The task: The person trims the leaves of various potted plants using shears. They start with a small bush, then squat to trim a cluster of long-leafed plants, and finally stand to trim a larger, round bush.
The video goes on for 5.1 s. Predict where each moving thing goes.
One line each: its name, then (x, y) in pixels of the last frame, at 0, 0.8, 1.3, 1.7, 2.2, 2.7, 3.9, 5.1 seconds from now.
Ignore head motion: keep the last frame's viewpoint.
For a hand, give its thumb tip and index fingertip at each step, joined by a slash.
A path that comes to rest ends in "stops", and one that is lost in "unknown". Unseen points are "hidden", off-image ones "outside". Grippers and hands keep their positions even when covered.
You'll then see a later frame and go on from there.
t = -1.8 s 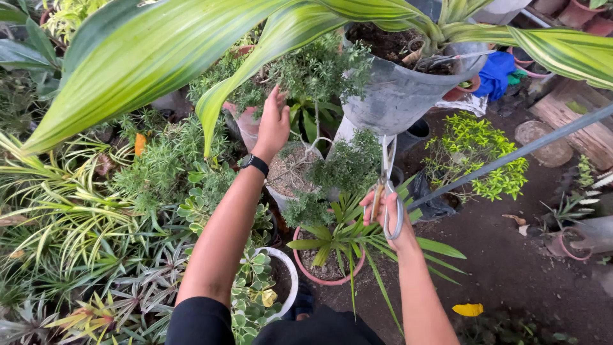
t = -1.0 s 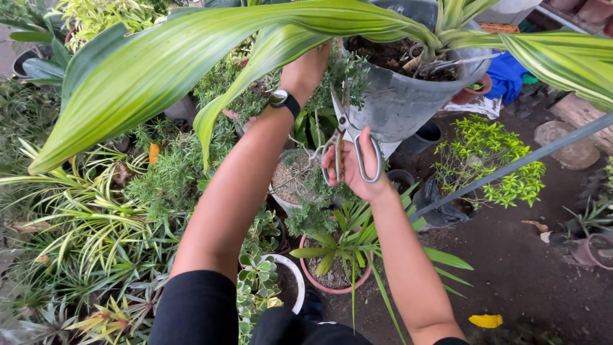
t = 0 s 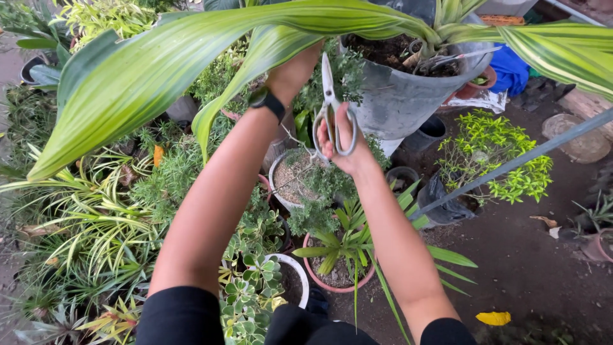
metal shears: (331, 107) (360, 145) (378, 124) (375, 158) (382, 169) (362, 181) outside outside
left hand: (321, 33)/(321, 27) (273, 136)/(274, 127) (238, 146)/(239, 142) (248, 132)/(245, 125) (311, 137)/(314, 115) (327, 178)/(321, 152) outside outside
right hand: (349, 103)/(325, 132) (385, 143)/(344, 167) (369, 125)/(368, 142) (366, 160)/(368, 175) (376, 172)/(373, 187) (354, 190)/(354, 197) outside outside

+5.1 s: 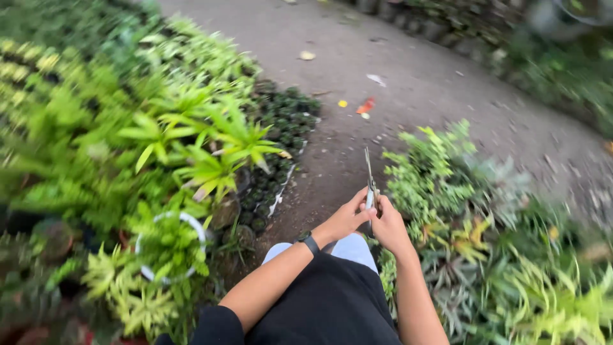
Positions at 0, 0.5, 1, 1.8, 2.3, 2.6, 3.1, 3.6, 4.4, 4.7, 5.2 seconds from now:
metal shears: (371, 187) (257, 137) (210, 89) (199, 93) (192, 114) (195, 139) (190, 152) (193, 156) (186, 152) (186, 150) (195, 138)
frayed dry leaf tip: hidden hidden hidden hidden hidden (183, 175) (164, 179) (163, 184) (165, 173) (164, 171) (173, 183)
left hand: (372, 211)/(373, 185) (269, 154)/(256, 139) (229, 141)/(227, 139) (243, 162)/(243, 161) (234, 173)/(231, 173) (207, 175)/(204, 184) (164, 173)/(160, 175) (160, 175)/(158, 176) (162, 165)/(163, 165) (161, 163)/(162, 164) (172, 177)/(173, 178)
right hand: (369, 208)/(371, 204) (266, 148)/(266, 140) (212, 94)/(219, 101) (197, 88)/(215, 108) (194, 107)/(214, 121) (194, 133)/(213, 144) (190, 148)/(206, 158) (192, 151)/(209, 161) (185, 147)/(200, 159) (184, 147)/(200, 156) (196, 137)/(210, 144)

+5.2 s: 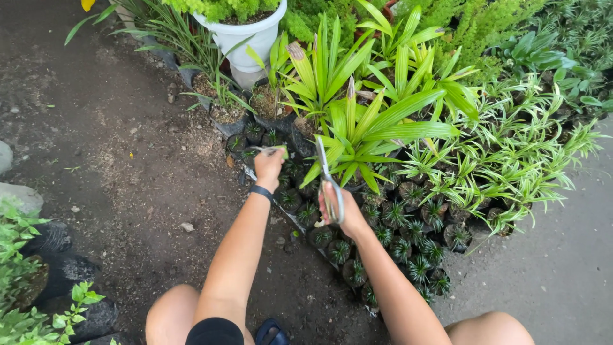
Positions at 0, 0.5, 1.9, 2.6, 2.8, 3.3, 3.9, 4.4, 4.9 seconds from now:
metal shears: (328, 179) (373, 166) (405, 138) (408, 104) (410, 94) (414, 76) (395, 66) (400, 61) (426, 62)
left hand: (283, 148)/(283, 150) (318, 152)/(304, 135) (347, 107)/(346, 101) (364, 71)/(358, 55) (375, 72)/(377, 61) (386, 54)/(388, 54) (377, 49)/(378, 49) (374, 38)/(376, 39) (383, 54)/(383, 48)
right hand: (328, 181)/(321, 201) (375, 168)/(363, 184) (406, 136)/(390, 153) (414, 104)/(394, 123) (406, 95)/(403, 114) (408, 89)/(431, 83) (394, 77)/(412, 70) (399, 71)/(415, 71) (420, 67)/(439, 75)

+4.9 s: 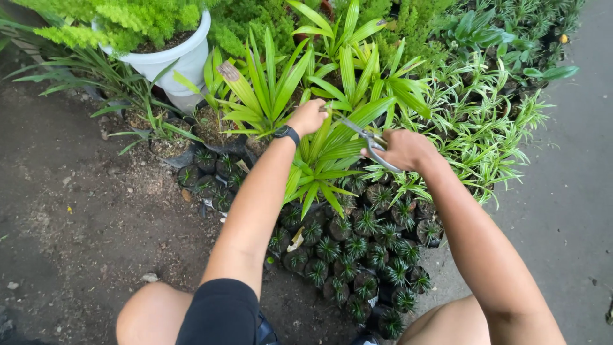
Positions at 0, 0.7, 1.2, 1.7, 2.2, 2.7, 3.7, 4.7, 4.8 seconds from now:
metal shears: (370, 141) (367, 141) (389, 142) (384, 146) (367, 146) (350, 156) (349, 161) (369, 174) (372, 175)
green leaf piece with pointed brown tip: hidden hidden hidden hidden (322, 113) (329, 107) (323, 154) (342, 138) (345, 137)
left hand: (325, 117)/(326, 107) (341, 119)/(341, 116) (363, 150)/(354, 158) (310, 107)/(318, 94) (304, 126)/(302, 104) (304, 119)/(302, 97) (322, 152)/(324, 142) (313, 110)/(317, 101) (316, 115)/(332, 110)
right hand: (360, 153)/(389, 152) (362, 155)/(387, 151) (379, 153)/(398, 162) (376, 158)/(389, 164) (360, 162)/(381, 166) (341, 162)/(360, 168) (349, 162)/(347, 185) (366, 176)/(364, 193) (371, 178)/(367, 194)

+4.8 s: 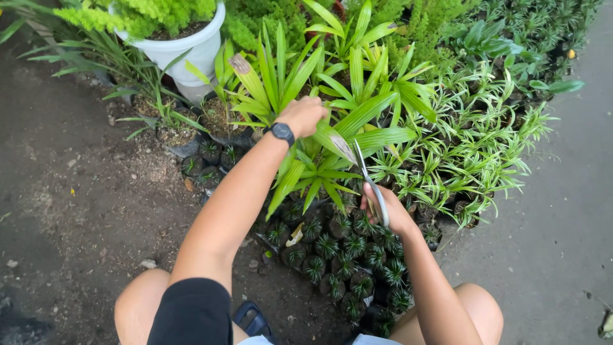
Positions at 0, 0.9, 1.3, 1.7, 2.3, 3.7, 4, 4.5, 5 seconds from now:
metal shears: (369, 182) (342, 164) (320, 148) (318, 145) (360, 159) (357, 170) (356, 175) (349, 171) (318, 143)
green leaf piece with pointed brown tip: (339, 145) (350, 105) (343, 108) (345, 107) hidden (251, 199) stops
left hand: (310, 123)/(326, 118) (337, 113)/(338, 112) (331, 118)/(334, 113) (333, 112)/(335, 108) (262, 88)/(261, 87) (254, 131)/(255, 135) (250, 130)/(250, 131) (261, 141)/(262, 139) (242, 97)/(224, 96)
right hand: (368, 185)/(364, 202) (333, 170)/(352, 181) (307, 149)/(334, 161) (306, 144)/(327, 161) (350, 157)/(360, 176) (348, 176)/(365, 188) (348, 179)/(365, 192) (340, 179)/(356, 189) (318, 141)/(312, 167)

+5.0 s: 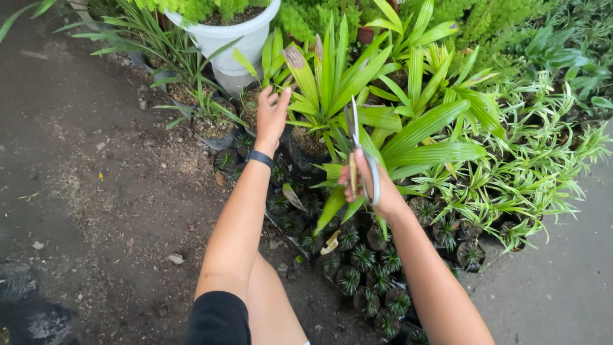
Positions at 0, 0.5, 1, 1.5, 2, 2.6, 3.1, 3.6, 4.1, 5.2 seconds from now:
metal shears: (358, 150) (324, 150) (338, 133) (317, 133) (306, 124) (327, 123) (389, 132) (442, 219) (437, 216) (435, 202)
yellowish leaf piece with blunt brown tip: (295, 59) (295, 59) (291, 67) (288, 76) (292, 80) hidden hidden hidden hidden hidden
left hand: (288, 90)/(269, 86) (291, 97)/(291, 88) (287, 70)/(276, 72) (301, 78)/(300, 83) (300, 83)/(300, 86) (297, 108)/(287, 103) (296, 79)/(296, 59) (280, 117)/(274, 123) (332, 92)/(323, 90) (338, 130)/(337, 121)
right hand: (360, 149)/(345, 173) (328, 139)/(313, 174) (340, 125)/(327, 157) (328, 119)/(303, 157) (315, 107)/(290, 142) (336, 111)/(310, 141) (401, 126)/(365, 156) (434, 228)/(433, 244) (432, 220)/(422, 228) (437, 202)/(417, 213)

